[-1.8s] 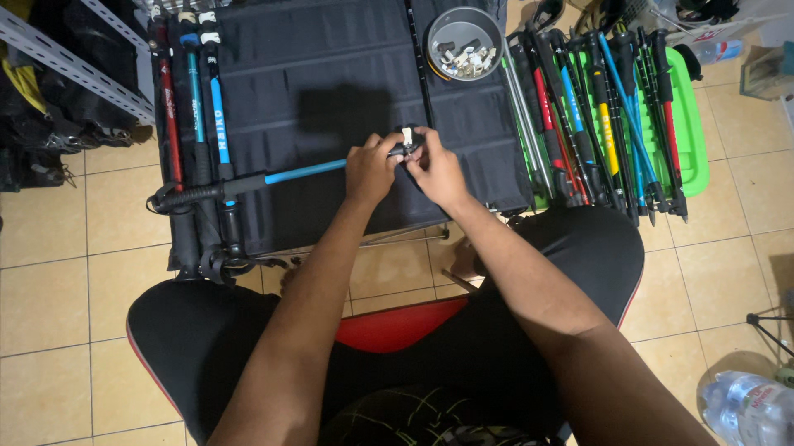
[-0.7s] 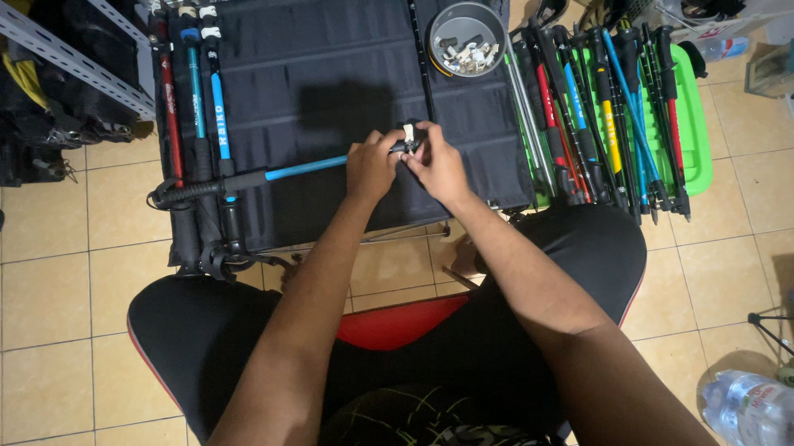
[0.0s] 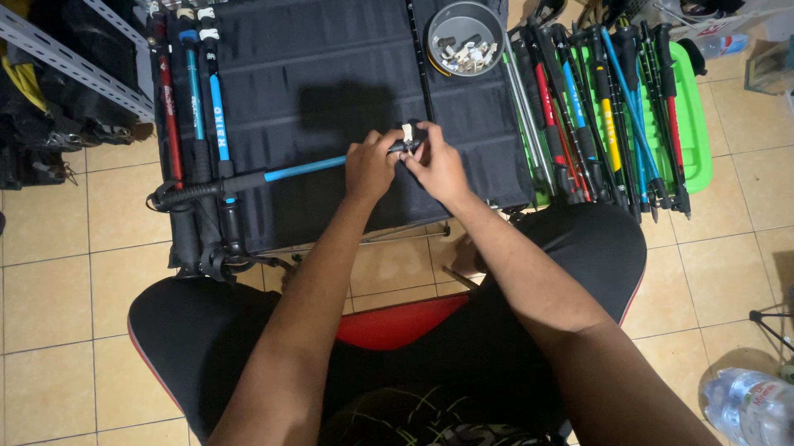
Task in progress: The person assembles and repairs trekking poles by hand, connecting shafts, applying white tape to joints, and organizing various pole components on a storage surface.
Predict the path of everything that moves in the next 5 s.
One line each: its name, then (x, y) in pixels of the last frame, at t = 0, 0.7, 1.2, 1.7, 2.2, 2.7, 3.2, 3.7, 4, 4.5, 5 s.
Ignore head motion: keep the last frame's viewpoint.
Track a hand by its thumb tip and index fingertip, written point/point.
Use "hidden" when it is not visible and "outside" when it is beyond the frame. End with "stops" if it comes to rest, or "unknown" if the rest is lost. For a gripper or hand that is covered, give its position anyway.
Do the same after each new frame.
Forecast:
small black lock nut: hidden hidden hidden hidden hidden hidden (412, 155) (410, 169) (400, 168) (445, 130) (476, 59)
right hand: (405, 159)/(418, 129) (409, 153)/(413, 161) (406, 158)/(409, 165) (407, 158)/(417, 158) (406, 160)/(405, 169) (409, 158)/(414, 164) (407, 161)/(407, 161) (403, 172)/(406, 165) (402, 174)/(406, 169) (429, 120)/(427, 122) (464, 65)/(462, 55)

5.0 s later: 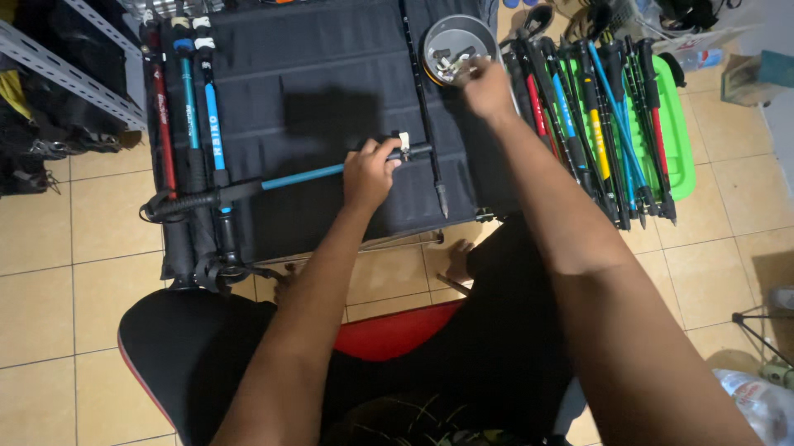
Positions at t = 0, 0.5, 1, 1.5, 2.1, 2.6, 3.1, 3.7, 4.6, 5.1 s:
blue trekking pole upper section with black grip: (288, 180) (288, 181) (289, 181) (289, 182) (284, 181) (289, 57) (253, 50) (244, 110) (249, 137) (247, 142)
black middle pole shaft: hidden hidden hidden hidden hidden hidden (403, 131) (440, 129) (491, 131) (515, 135)
white lock lever: (403, 140) (405, 129) (460, 74) hidden hidden hidden hidden hidden hidden hidden
left hand: (397, 163)/(400, 146) (395, 163)/(399, 148) (396, 165)/(402, 151) (399, 165)/(402, 151) (403, 168)/(406, 151) (400, 110)/(351, 99) (361, 101)/(356, 106) (381, 118)/(376, 115) (378, 130)/(374, 125) (372, 134)/(368, 129)
right hand: (462, 76)/(459, 66) (408, 137)/(406, 132) (469, 68)/(469, 67) (439, 139)/(438, 130) (412, 175)/(423, 161) (419, 152)/(421, 164) (420, 153)/(419, 156) (454, 140)/(452, 132) (444, 139)/(448, 131) (452, 144)/(445, 137)

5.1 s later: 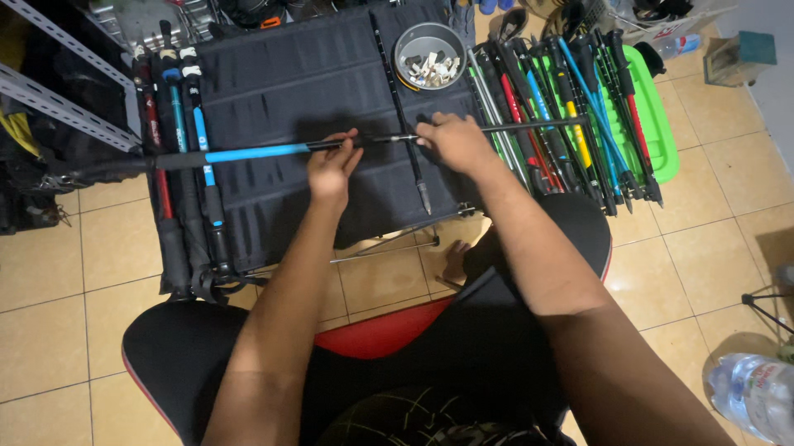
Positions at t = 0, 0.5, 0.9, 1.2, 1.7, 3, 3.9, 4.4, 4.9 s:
blue trekking pole upper section with black grip: (230, 155) (255, 139) (318, 97) (348, 104) (337, 101) (346, 106) (370, 109) (383, 113) (376, 108)
black middle pole shaft: (484, 129) (470, 139) (454, 132) (450, 131) (433, 139) (372, 114) (384, 114) (391, 110) (392, 105)
left hand: (349, 140)/(345, 136) (363, 157)/(360, 153) (384, 179)/(383, 171) (383, 186)/(380, 182) (366, 132)/(365, 130) (368, 167)/(354, 150) (388, 173)/(382, 157) (379, 182)/(372, 151) (379, 183)/(373, 150)
right hand: (425, 142)/(418, 136) (417, 121)/(411, 105) (422, 129)/(412, 98) (418, 125)/(405, 96) (396, 137)/(386, 121) (383, 160)/(396, 152) (379, 154)/(398, 150) (393, 157)/(411, 135) (412, 140)/(411, 133)

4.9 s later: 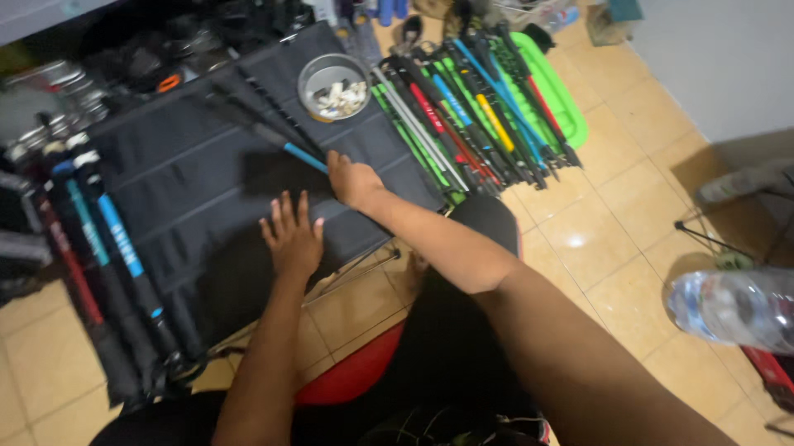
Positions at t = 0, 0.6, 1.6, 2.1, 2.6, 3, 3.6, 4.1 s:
blue trekking pole upper section with black grip: (295, 151) (561, 51) (551, 81) (551, 84) (552, 92) stops
right hand: (340, 173)/(337, 165) (574, 88)/(582, 82) (559, 106)/(571, 98) (554, 107)/(567, 98) (556, 110)/(563, 93) (571, 103)/(570, 95) (572, 97)/(577, 92) (568, 116)/(588, 104)

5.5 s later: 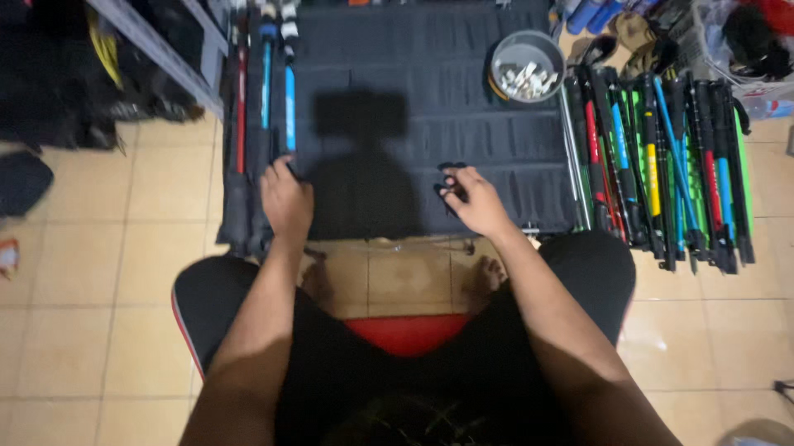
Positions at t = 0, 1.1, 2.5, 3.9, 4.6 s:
blue Raiko trekking pole with white locks: (290, 134) (325, 190) stops
left hand: (300, 182)/(290, 164) (261, 195)/(282, 180) (408, 200)/(426, 183) (397, 197)/(410, 182) (402, 196)/(406, 186)
right hand: (444, 194)/(444, 175) (473, 200)/(476, 168) (456, 199)/(455, 184) (461, 194)/(465, 185) (489, 196)/(486, 184)

